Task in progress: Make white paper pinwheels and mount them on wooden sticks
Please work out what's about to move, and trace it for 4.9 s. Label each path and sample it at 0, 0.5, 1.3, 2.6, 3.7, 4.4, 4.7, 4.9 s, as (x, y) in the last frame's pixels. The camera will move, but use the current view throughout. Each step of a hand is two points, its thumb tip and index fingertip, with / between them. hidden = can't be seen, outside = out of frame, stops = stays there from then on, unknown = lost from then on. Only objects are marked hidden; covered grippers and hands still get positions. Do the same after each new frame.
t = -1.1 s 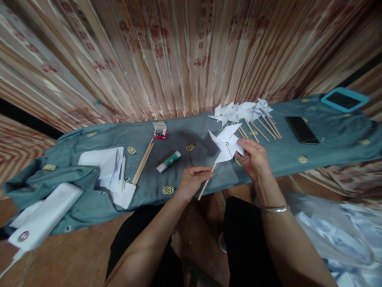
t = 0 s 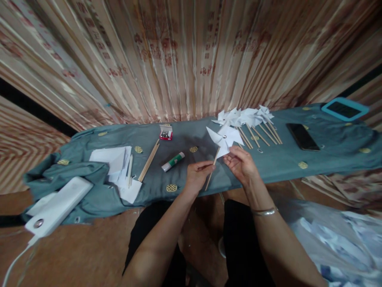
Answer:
white paper pinwheel on wooden stick: (223, 141) (226, 136) (223, 134) (219, 142) (214, 140) (212, 138) stops
left hand: (217, 166)/(215, 162) (220, 163)/(219, 158) (218, 162)/(216, 158) (213, 167)/(211, 164) (209, 163)/(207, 161) stops
right hand: (228, 149)/(232, 149) (224, 147)/(228, 147) (221, 144)/(224, 144) (230, 137)/(229, 139) (224, 139)/(224, 141) (218, 141)/(219, 143) (216, 141)/(217, 144) (215, 142)/(216, 144)

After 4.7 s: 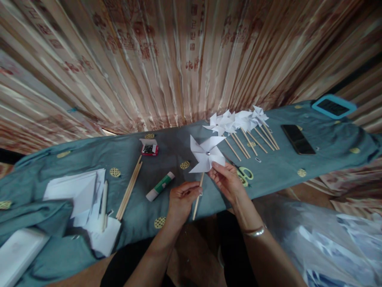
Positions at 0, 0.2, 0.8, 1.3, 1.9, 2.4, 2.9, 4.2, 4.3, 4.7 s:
right hand: (213, 164)/(213, 165) (211, 165)/(212, 165) (208, 166)/(209, 168) (209, 165)/(209, 167) (222, 157)/(214, 160) (230, 153)/(217, 154) (229, 153)/(224, 155) (221, 158)/(221, 159) (220, 159)/(221, 160) (218, 160)/(219, 163)

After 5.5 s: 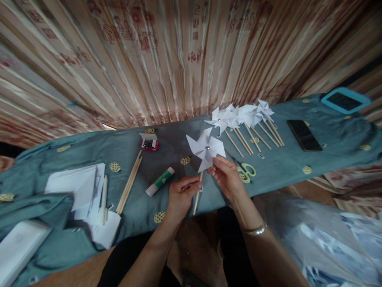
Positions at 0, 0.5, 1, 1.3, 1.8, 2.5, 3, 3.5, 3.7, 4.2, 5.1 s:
white paper pinwheel on wooden stick: (207, 151) (206, 151) (201, 149) (212, 154) (215, 157) (212, 154) (211, 154) (211, 153) (207, 151) (214, 155) (214, 155)
right hand: (213, 160)/(212, 163) (212, 160)/(208, 164) (237, 154)/(232, 161) (235, 149)/(232, 149) (229, 151)/(231, 151) (224, 153)/(223, 155) (220, 155)/(219, 157) (216, 158)/(215, 161) (219, 157)/(213, 165) (236, 150)/(234, 149) (227, 153)/(227, 155)

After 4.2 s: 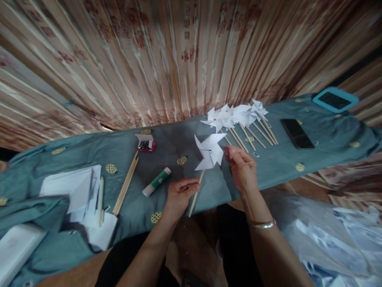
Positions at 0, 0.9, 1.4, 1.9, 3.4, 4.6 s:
white paper pinwheel on wooden stick: (209, 155) (209, 155) (207, 154) (205, 153) (203, 152) (199, 149)
right hand: (230, 149)/(229, 148) (222, 152)/(222, 154) (220, 153)/(220, 156) (217, 154)/(218, 157) (208, 159)/(208, 160) (193, 176)/(196, 175)

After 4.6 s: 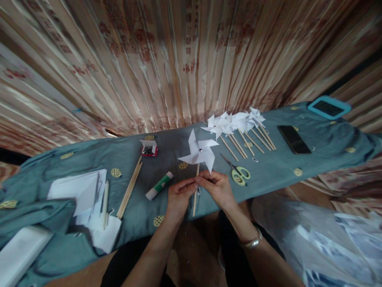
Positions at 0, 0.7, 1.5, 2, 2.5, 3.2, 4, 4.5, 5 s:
white paper pinwheel on wooden stick: (200, 154) (202, 145) (207, 131) (215, 130) (217, 128) (215, 129) stops
left hand: (201, 184)/(198, 179) (205, 190)/(200, 180) (206, 191)/(198, 176) (209, 191)/(202, 176) (210, 190)/(203, 177) (209, 190)/(203, 177) (206, 188)/(200, 176) stops
right hand: (195, 180)/(197, 179) (199, 171)/(201, 173) (217, 144)/(218, 145) (225, 143)/(225, 144) (225, 140)/(227, 141) (221, 140)/(223, 141) (266, 138)/(271, 139) (268, 135)/(272, 137) (262, 138)/(266, 139)

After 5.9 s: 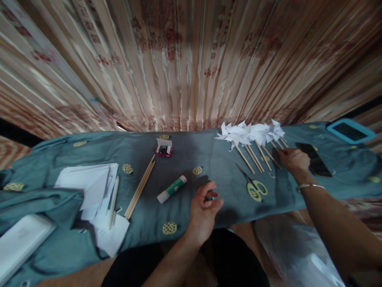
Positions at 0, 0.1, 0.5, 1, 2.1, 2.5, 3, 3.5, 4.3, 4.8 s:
white paper pinwheel on wooden stick: (230, 136) (230, 136) (230, 136) (230, 136) (230, 136) (230, 136) (230, 136) (233, 137) (224, 143) (224, 143)
left hand: (223, 200)/(217, 184) (223, 201)/(217, 185) (222, 203)/(216, 186) (217, 203)/(213, 187) (204, 207)/(200, 189) (203, 208)/(199, 189) (203, 209)/(199, 190) (191, 208)/(186, 191) (189, 210)/(186, 193) unknown
right hand: (278, 152)/(281, 153) (278, 151)/(281, 153) (269, 155)/(273, 157) (267, 155)/(271, 156) (255, 155)/(259, 158) (250, 157)/(254, 158) (245, 159)/(247, 159) (247, 157)/(249, 159) (234, 155)/(237, 156) (179, 205)/(180, 204)

